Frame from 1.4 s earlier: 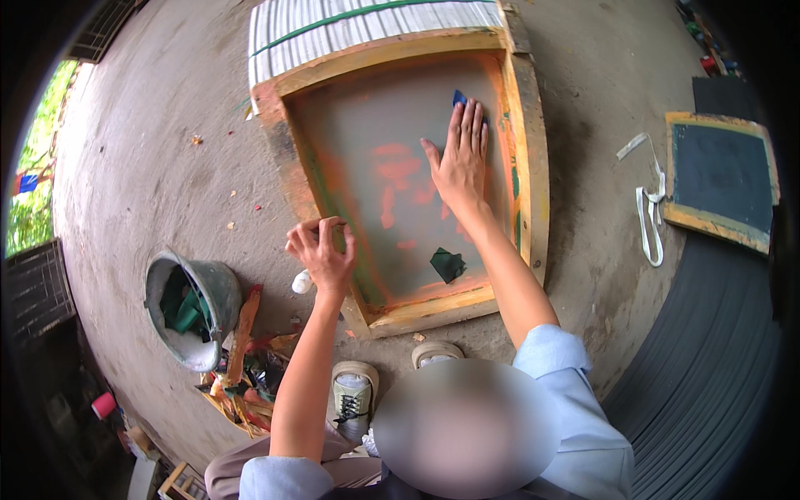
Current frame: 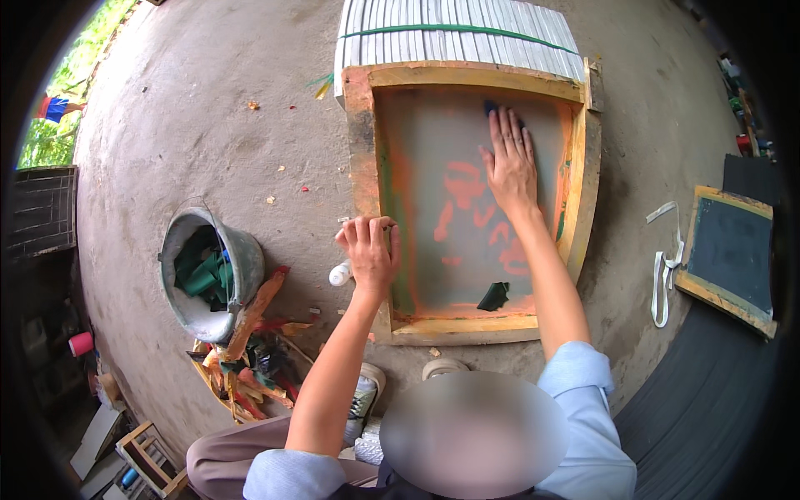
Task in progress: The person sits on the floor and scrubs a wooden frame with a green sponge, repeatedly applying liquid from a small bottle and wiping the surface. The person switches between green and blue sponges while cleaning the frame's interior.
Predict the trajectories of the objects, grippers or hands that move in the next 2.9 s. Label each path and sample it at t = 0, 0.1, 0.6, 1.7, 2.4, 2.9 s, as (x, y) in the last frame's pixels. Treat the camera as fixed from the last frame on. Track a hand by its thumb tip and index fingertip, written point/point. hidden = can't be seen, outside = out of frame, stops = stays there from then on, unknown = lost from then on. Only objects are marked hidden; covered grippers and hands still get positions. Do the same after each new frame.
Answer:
blue sponge: (501, 115) (466, 154) (528, 236) (379, 335) (354, 304) (344, 312)
dark green sponge: (494, 296) (494, 296) (494, 296) (488, 280) (368, 308) (349, 310)
left hand: (389, 227)/(384, 222) (391, 229)/(386, 223) (406, 231)/(398, 215) (375, 324)/(379, 315) (350, 310)/(349, 298) (332, 304)/(326, 291)
right hand: (472, 173)/(475, 136) (449, 184)/(462, 147) (546, 242)/(538, 230) (473, 282)/(486, 276) (373, 302)/(376, 294) (413, 288)/(403, 273)

